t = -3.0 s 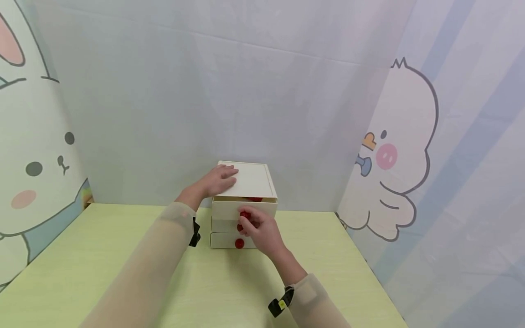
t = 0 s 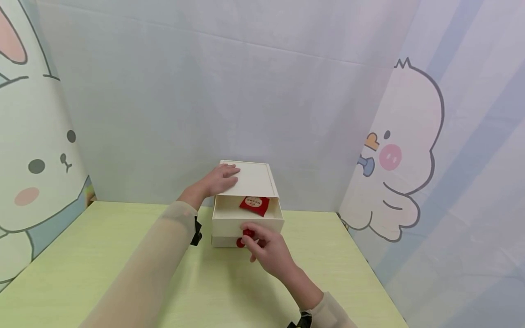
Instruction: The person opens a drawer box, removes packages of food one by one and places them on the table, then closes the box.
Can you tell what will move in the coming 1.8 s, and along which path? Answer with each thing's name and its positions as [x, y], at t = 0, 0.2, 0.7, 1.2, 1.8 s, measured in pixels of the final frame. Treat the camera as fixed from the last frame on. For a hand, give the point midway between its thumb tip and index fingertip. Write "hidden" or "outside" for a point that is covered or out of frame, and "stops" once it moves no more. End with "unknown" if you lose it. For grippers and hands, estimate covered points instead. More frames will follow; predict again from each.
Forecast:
right hand: [239, 238] [240, 239] [240, 243] [240, 247] [239, 251]

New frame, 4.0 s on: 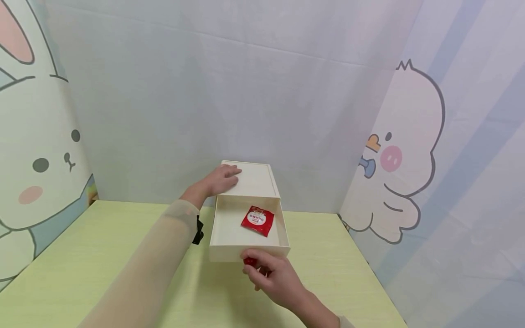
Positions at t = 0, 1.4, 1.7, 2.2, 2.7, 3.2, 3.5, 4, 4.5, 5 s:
right hand: [241, 270] [257, 211] [251, 204] [251, 214] [246, 223] [250, 233] [252, 237] [253, 237] [254, 226] [259, 224]

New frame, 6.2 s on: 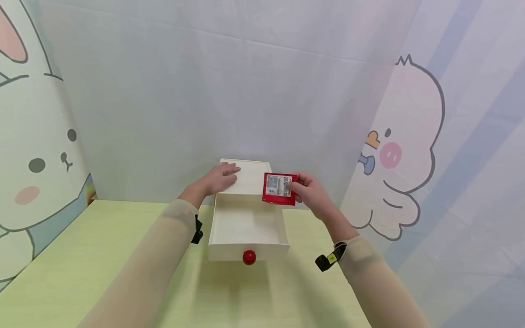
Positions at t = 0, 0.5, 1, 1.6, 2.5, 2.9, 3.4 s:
red food packet: [280, 189] [301, 181] [305, 196] [294, 214] [287, 219] stops
right hand: [286, 183] [311, 177] [314, 197] [300, 216] [286, 229] [284, 229] [289, 226]

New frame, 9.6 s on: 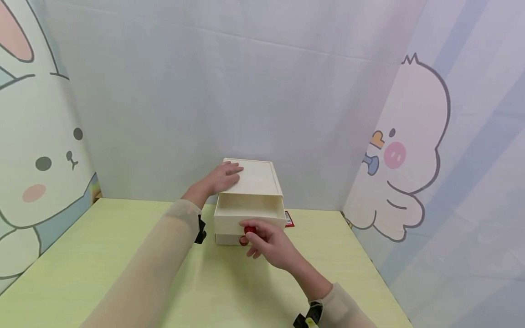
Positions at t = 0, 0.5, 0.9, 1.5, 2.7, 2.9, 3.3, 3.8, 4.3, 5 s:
white drawer with red knob: [250, 215] [250, 214] [249, 212] [249, 211] [249, 208] [249, 207] stops
right hand: [241, 234] [241, 230] [241, 229] [240, 226] [240, 217] [240, 216] [240, 213] stops

